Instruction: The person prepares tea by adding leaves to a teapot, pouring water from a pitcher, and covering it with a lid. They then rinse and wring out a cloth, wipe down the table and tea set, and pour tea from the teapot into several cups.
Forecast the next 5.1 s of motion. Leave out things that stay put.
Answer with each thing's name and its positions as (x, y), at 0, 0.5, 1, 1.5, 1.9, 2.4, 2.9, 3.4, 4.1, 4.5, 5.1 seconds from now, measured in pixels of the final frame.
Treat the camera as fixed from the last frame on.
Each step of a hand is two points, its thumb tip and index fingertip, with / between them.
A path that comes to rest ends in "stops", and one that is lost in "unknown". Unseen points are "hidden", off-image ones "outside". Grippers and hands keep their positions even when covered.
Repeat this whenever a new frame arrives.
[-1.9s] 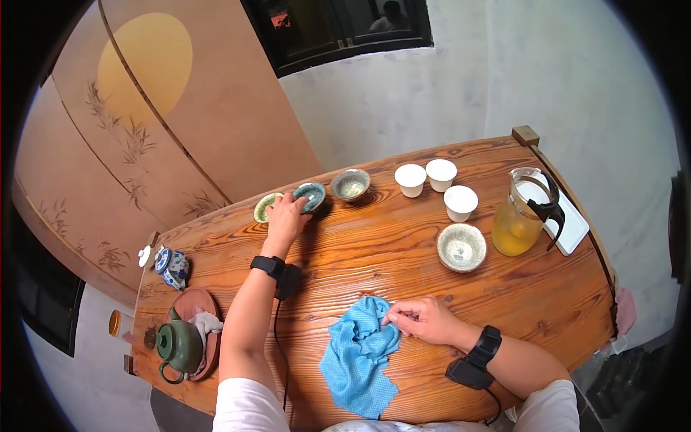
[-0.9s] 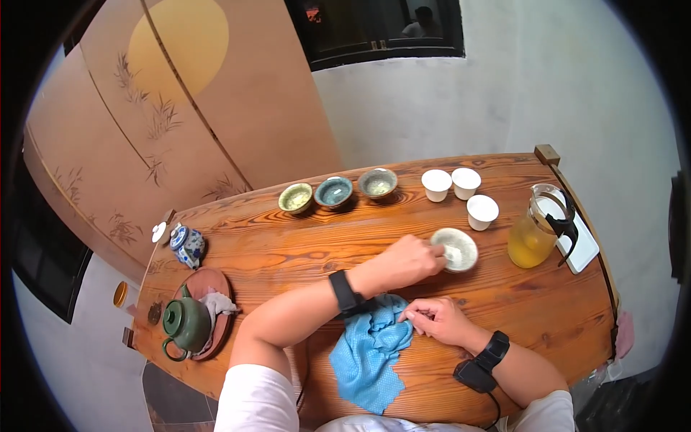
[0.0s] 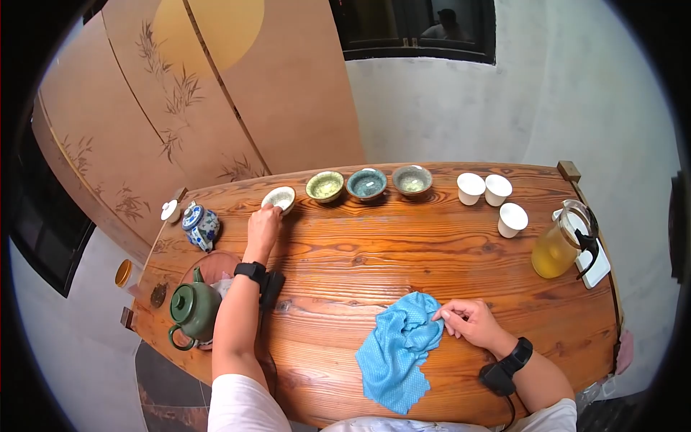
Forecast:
white speckled tea bowl: (279, 201) (288, 192) (289, 186) (287, 189) (288, 189) (293, 188) (302, 189) (300, 189) (298, 191) stops
yellow-green tea bowl: (325, 187) (325, 187) (325, 187) (325, 186) (326, 186) (331, 188) (339, 192) stops
teal tea bowl: (366, 185) (366, 185) (366, 185) (364, 184) (368, 183) (370, 185) (381, 190) stops
grey tea bowl: (412, 180) (412, 180) (410, 179) (413, 178) (414, 178) (414, 178) (420, 179) (423, 180) (426, 185) stops
left hand: (278, 216)/(278, 216) (288, 206)/(289, 203) (300, 206)/(304, 181) (307, 204)/(313, 190) (308, 199)/(314, 192) (312, 201)/(318, 195) (319, 204)/(325, 196) (310, 199)/(327, 187) (312, 211)/(318, 191) (319, 223)/(319, 192) (328, 214)/(328, 201)
right hand: (443, 312)/(435, 319) (444, 310)/(435, 316) (411, 205)/(403, 184) (397, 189)/(383, 180) (395, 191)/(389, 185) (395, 191)/(391, 188) (407, 192)/(399, 188) (412, 194)/(396, 182) (416, 203)/(403, 185) (417, 208)/(410, 185) (448, 236)/(445, 219)

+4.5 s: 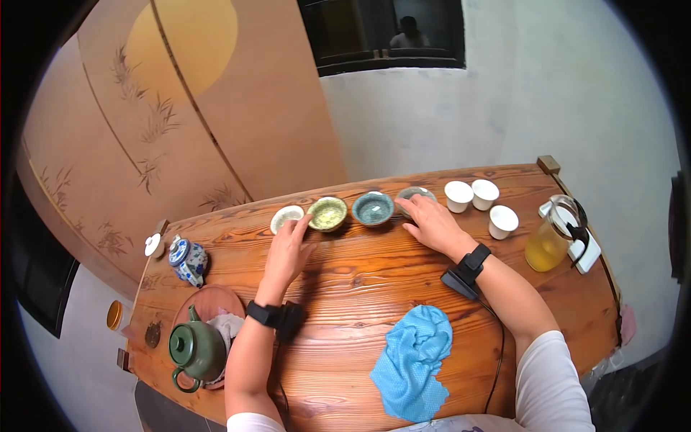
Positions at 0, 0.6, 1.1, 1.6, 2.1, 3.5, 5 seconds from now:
small white cup: (458, 195) (458, 195) (458, 195) (459, 195) (331, 227) (287, 249) (287, 249)
small white cup: (485, 193) (485, 193) (485, 193) (485, 193) (485, 193) (449, 194) (321, 246)
left hand: (313, 248)/(310, 217) (320, 238)/(319, 225) (370, 226)/(369, 213) (453, 202)/(453, 204) (334, 246)/(330, 249) (320, 364)/(325, 350) (310, 356)/(313, 343)
right hand: (410, 222)/(401, 200) (445, 246)/(440, 230) (453, 282)/(448, 273) (464, 281)/(456, 280) (461, 279)/(453, 278) (458, 205)/(458, 208) (496, 234)/(499, 225)

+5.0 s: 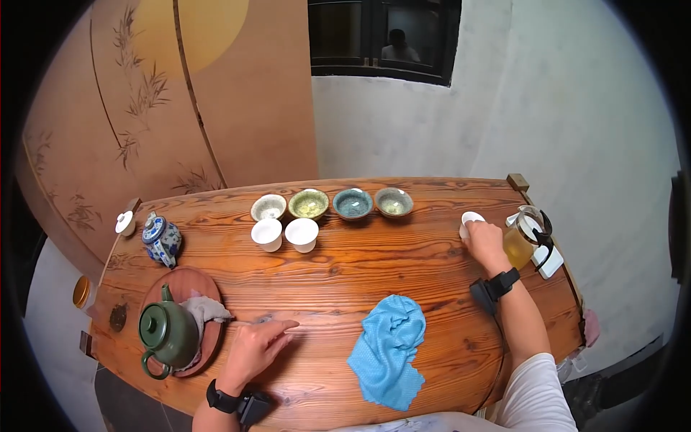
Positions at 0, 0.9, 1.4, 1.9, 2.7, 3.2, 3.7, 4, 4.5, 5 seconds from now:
small white cup: (471, 225) (333, 231) stops
left hand: (290, 339)/(295, 326) (288, 335)/(291, 325) (286, 328)/(291, 319) stops
right hand: (467, 236)/(470, 229) (341, 244)/(342, 243) (351, 245)/(348, 231) (397, 220)/(408, 194) (354, 227)/(359, 194) (352, 224)/(345, 214) (352, 223)/(344, 214) (355, 226)/(347, 211) (400, 207)/(411, 188) (399, 208)/(405, 191)

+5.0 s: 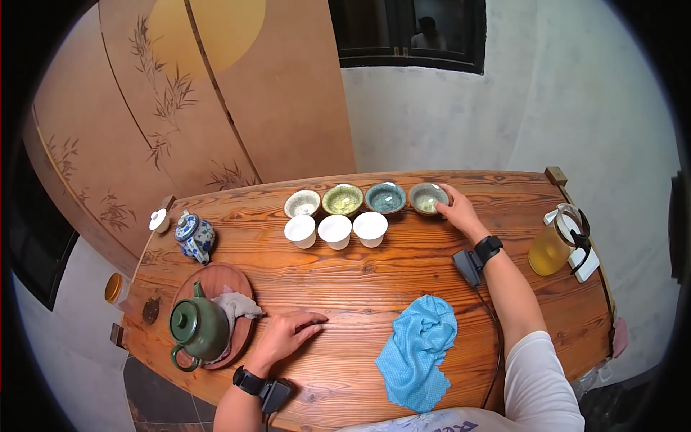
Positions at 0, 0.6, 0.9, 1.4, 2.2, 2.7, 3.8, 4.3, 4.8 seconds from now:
small white cup: (335, 231) (335, 231) (335, 231) (335, 231) (356, 231) stops
small white cup: (370, 228) (371, 228) (392, 228) (398, 228) (411, 227) stops
right hand: (435, 204)/(441, 186) (382, 247)/(379, 235) (402, 241)/(402, 235) (409, 240)/(411, 236) (420, 238)/(421, 234) (422, 240)/(421, 236) (424, 240)/(420, 225) (423, 239)/(420, 229) (423, 237)/(423, 231)

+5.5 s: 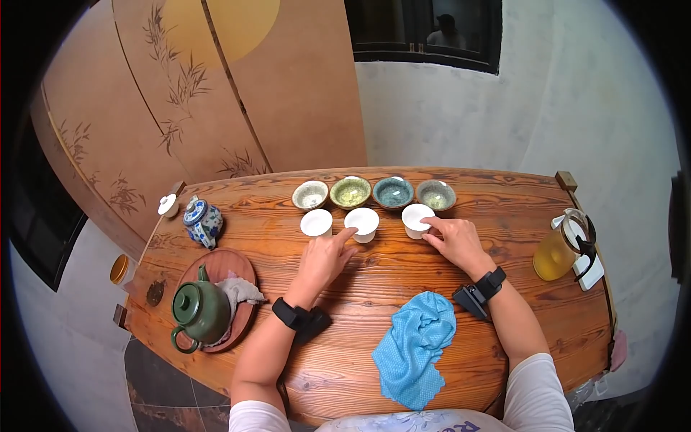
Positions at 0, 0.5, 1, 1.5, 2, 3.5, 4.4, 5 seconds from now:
blue cloth: (415, 349) (415, 349) (415, 349) (411, 358) (376, 342) (354, 353) stops
green teapot: (201, 311) (201, 311) (201, 311) (201, 311) (201, 311) (200, 312) (232, 225) (265, 203)
left hand: (354, 250)/(353, 231) (358, 239)/(356, 235) (359, 257)/(359, 237) (393, 343)/(398, 324) (372, 317)/(376, 302) (177, 333)/(185, 336) (191, 246)/(198, 265) (228, 205)/(227, 228)
right hand: (427, 235)/(426, 224) (426, 235)/(426, 227) (437, 275)/(432, 254) (415, 335)/(409, 324) (381, 308)/(361, 303) (275, 345)/(240, 303) (237, 250)/(207, 231) (268, 219)/(253, 198)

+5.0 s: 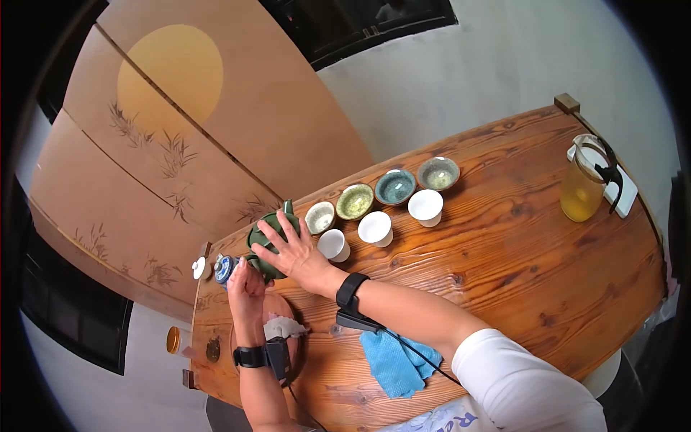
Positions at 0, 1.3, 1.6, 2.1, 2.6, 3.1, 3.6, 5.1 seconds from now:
green teapot: (274, 244) (277, 256) (291, 279) (294, 283) (293, 280) (296, 272) (302, 226) (343, 258)
left hand: (239, 260)/(245, 280) (234, 283)/(243, 304) (244, 300)/(251, 326) (252, 302)/(258, 325) (252, 299)/(258, 324) (254, 296)/(261, 322) (258, 243)/(262, 271) (293, 274)/(293, 300)
right hand: (280, 259)/(258, 246) (277, 283)/(255, 263) (290, 302)/(267, 283) (303, 302)/(272, 286) (308, 294)/(270, 284) (304, 289)/(273, 278) (316, 243)/(282, 229) (346, 280)/(321, 259)

